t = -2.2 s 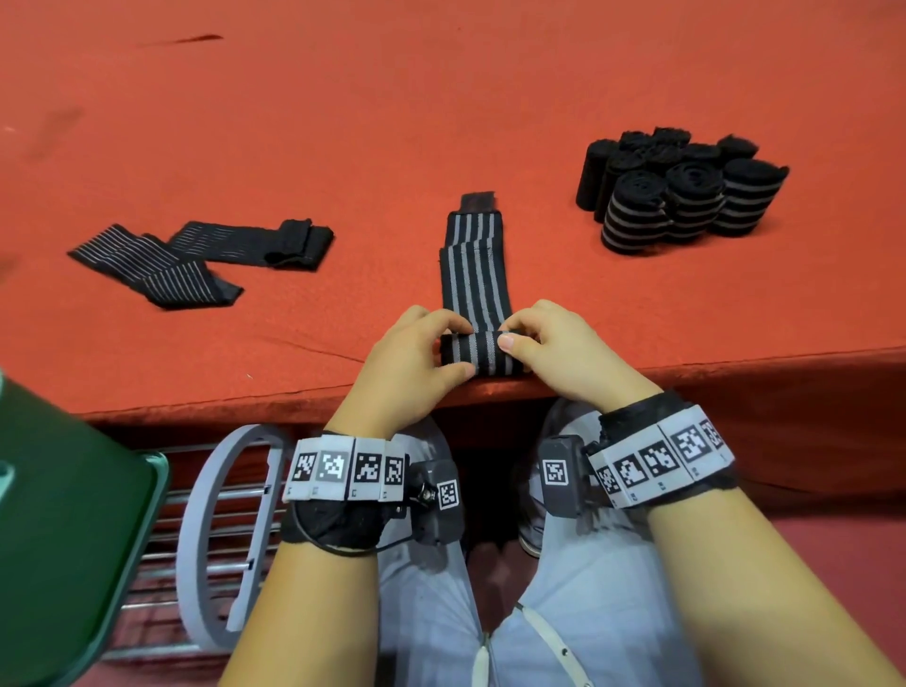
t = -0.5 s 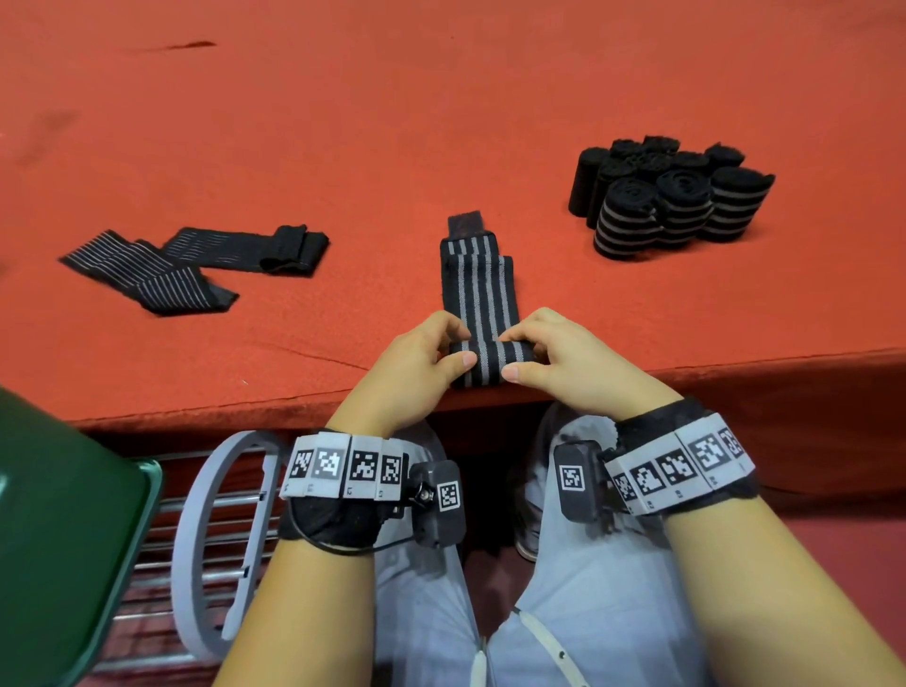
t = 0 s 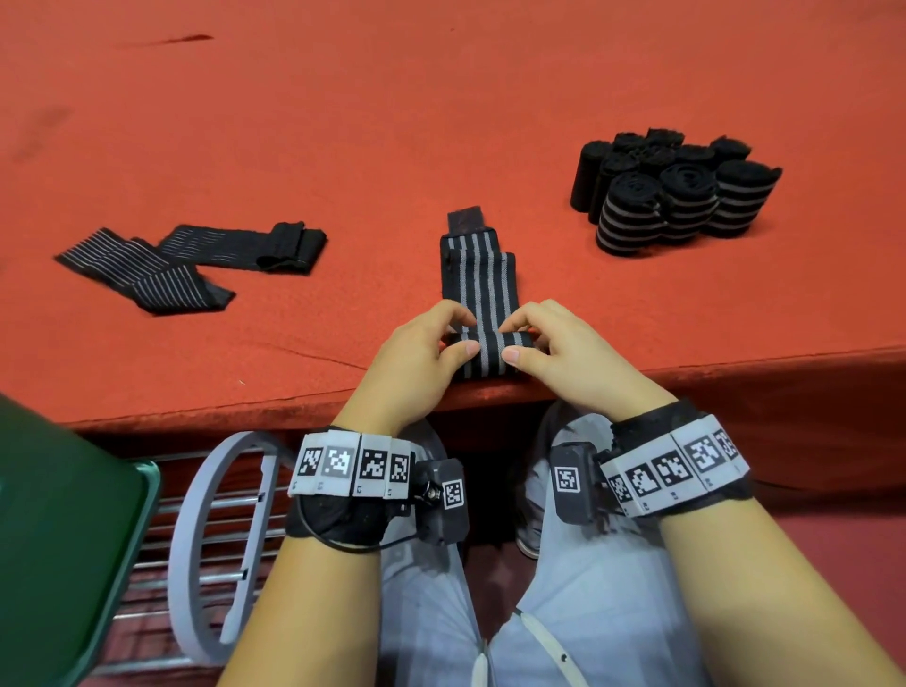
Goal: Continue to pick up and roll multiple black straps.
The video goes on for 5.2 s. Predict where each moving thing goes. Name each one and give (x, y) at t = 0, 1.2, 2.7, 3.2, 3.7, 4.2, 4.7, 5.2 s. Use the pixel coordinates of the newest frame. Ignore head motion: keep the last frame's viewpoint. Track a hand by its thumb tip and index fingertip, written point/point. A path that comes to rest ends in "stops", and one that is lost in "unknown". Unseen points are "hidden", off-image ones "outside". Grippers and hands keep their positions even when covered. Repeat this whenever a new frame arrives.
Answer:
black strap with wide grey stripes: (478, 299) (484, 304) (482, 310) (479, 308) (481, 307) (482, 316) stops
left hand: (475, 342)/(475, 324) (483, 332)/(487, 314) (478, 332)/(470, 286) (484, 340)/(477, 300) (487, 353)/(473, 312) (482, 331)/(467, 312) (477, 305)/(468, 312) (483, 340)/(478, 296)
right hand: (502, 352)/(500, 335) (507, 362)/(497, 310) (493, 341)/(490, 308) (493, 340)/(492, 295) (496, 351)/(498, 313) (495, 328)/(495, 316) (495, 324)/(495, 301) (493, 301)/(487, 298)

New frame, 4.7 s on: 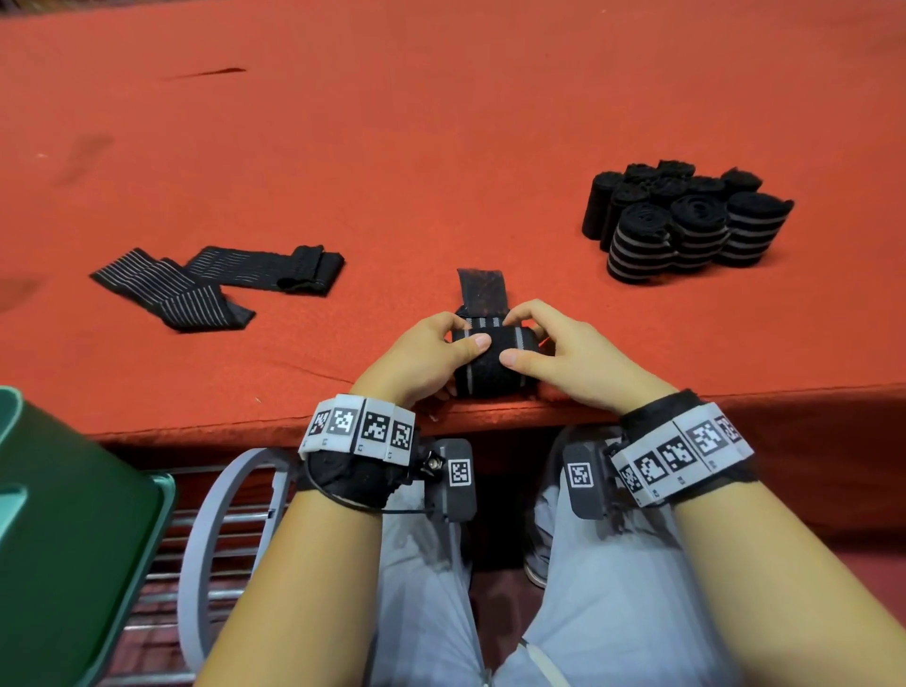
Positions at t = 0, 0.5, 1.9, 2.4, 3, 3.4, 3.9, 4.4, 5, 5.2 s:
black strap with wide grey stripes: (493, 346) (492, 343) (492, 323) (493, 310) (493, 308) (483, 280) (583, 234) (586, 247) (600, 232) (600, 232)
left hand: (487, 331)/(478, 337) (491, 365)/(488, 321) (483, 307)/(473, 293) (481, 299)/(477, 278) (475, 286)/(479, 286) (473, 297)/(463, 265) (586, 257)/(558, 229) (583, 276)/(563, 246) (448, 237)/(446, 216) (364, 240)/(363, 226)
right hand: (504, 350)/(504, 327) (503, 327)/(496, 324) (500, 320)/(496, 292) (509, 326)/(503, 285) (503, 314)/(496, 290) (495, 295)/(481, 246) (592, 240)/(557, 199) (593, 245)/(558, 209) (459, 222)/(441, 188) (385, 245)/(369, 214)

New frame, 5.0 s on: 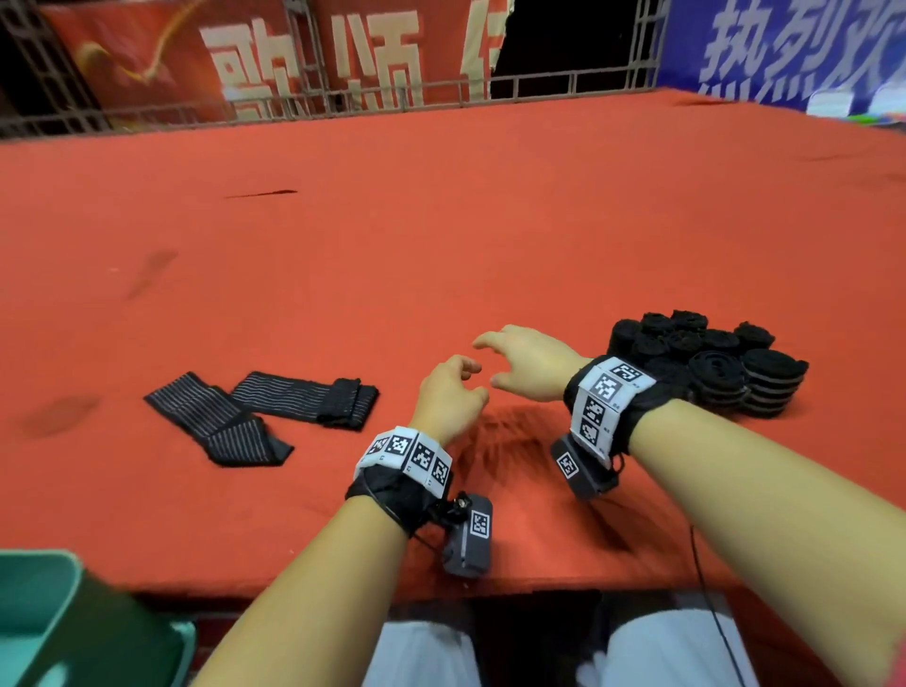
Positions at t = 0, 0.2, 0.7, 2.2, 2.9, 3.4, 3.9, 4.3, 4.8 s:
black pinstriped strap: (304, 399) (304, 399) (294, 396) (429, 379) (448, 478) (444, 491) (387, 497) stops
left hand: (481, 390)/(478, 367) (402, 390)/(401, 371) (320, 423)/(320, 403) (327, 442)/(323, 441) (301, 476)/(299, 463) (295, 477)/(303, 462) (273, 471)/(278, 460) (245, 459)/(239, 444) (265, 426)/(266, 422)
right hand: (491, 377)/(474, 342) (421, 392)/(407, 359) (334, 430)/(329, 393) (539, 288)/(550, 304) (570, 408)/(591, 386) (572, 446)/(572, 442) (529, 439)/(521, 444) (414, 417)/(405, 423) (344, 420)/(335, 417)

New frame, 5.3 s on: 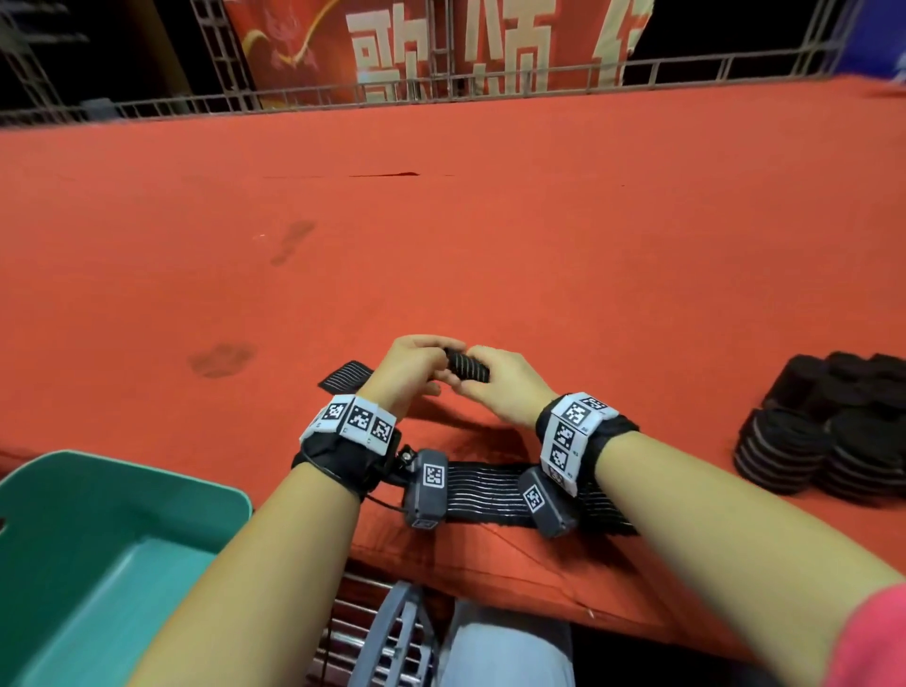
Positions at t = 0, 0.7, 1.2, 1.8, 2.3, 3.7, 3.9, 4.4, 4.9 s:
black pinstriped strap: (462, 365) (536, 371) (539, 370) (527, 372) (547, 402) (560, 488) stops
left hand: (435, 367)/(461, 354) (480, 421)/(485, 401) (445, 384)/(442, 380) (391, 390)/(404, 373) (381, 399)/(408, 396) (414, 474)/(430, 467) (413, 475)/(429, 472) (412, 480)/(425, 479) (407, 483)/(421, 481)
right hand: (453, 385)/(462, 377) (604, 330)/(591, 331) (660, 341)/(660, 337) (665, 345)/(668, 344) (697, 384)/(695, 382) (719, 502)/(707, 484) (717, 505)/(706, 485) (711, 508)/(701, 487) (708, 509)/(700, 489)

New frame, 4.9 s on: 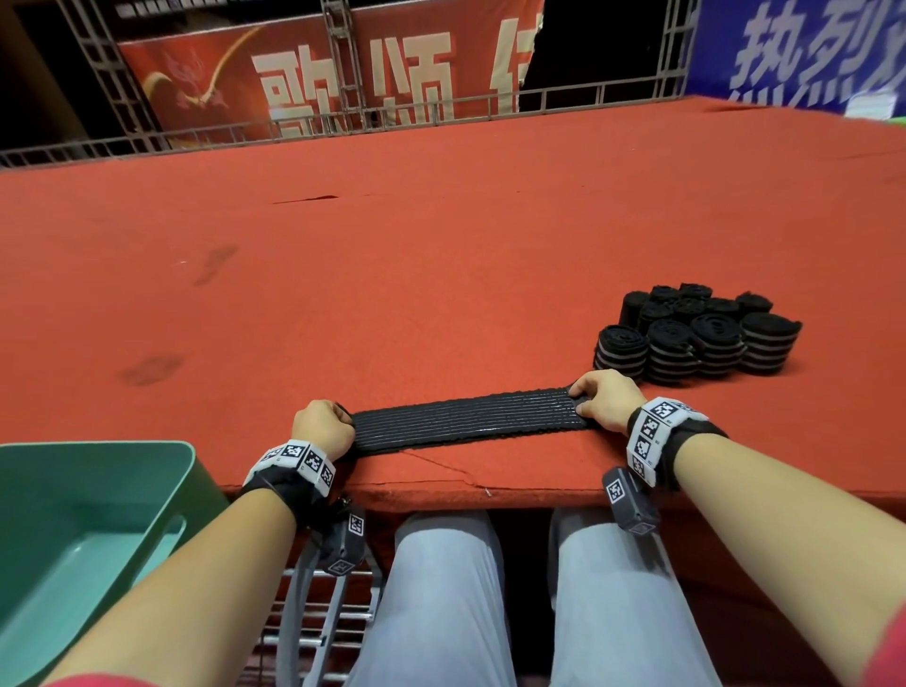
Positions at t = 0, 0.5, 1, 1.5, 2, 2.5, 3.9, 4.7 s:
black pinstriped strap: (464, 418) (462, 419) (475, 418) (480, 416) (475, 412) (449, 372) (471, 384) (498, 403)
left hand: (338, 430)/(351, 429) (341, 433)/(341, 434) (401, 458)/(395, 433) (395, 438)/(394, 406) (384, 426)/(382, 410) (383, 408)/(375, 403) (446, 449)/(451, 424) (492, 457)/(499, 454)
right hand: (579, 411)/(572, 398) (578, 411)/(572, 399) (580, 410)/(573, 398) (580, 413)/(597, 408) (570, 379)/(572, 362) (543, 319)/(523, 316) (513, 437)/(486, 419) (528, 457)/(529, 465)

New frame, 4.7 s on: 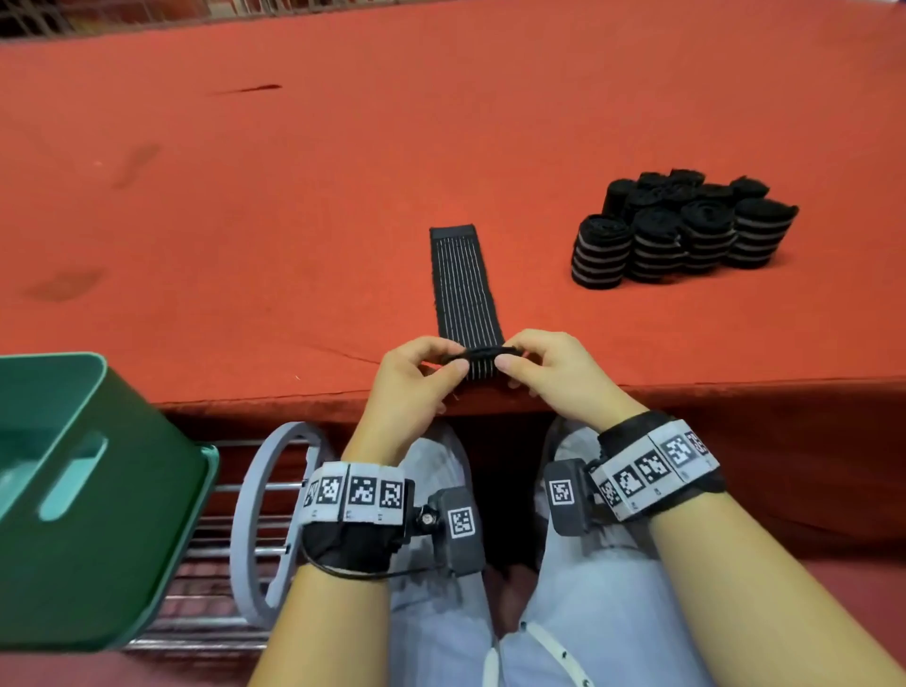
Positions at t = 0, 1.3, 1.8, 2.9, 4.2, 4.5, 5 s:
left hand: (460, 359)/(467, 356) (467, 389)/(475, 371) (458, 380)/(465, 377) (461, 372)/(466, 361) (461, 358)/(461, 343) (464, 369)/(464, 356) (462, 366)/(464, 364)
right hand: (500, 359)/(501, 368) (494, 382)/(488, 370) (496, 376)/(491, 376) (494, 372)/(492, 360) (488, 363)/(486, 343) (493, 372)/(490, 355) (494, 369)/(492, 363)

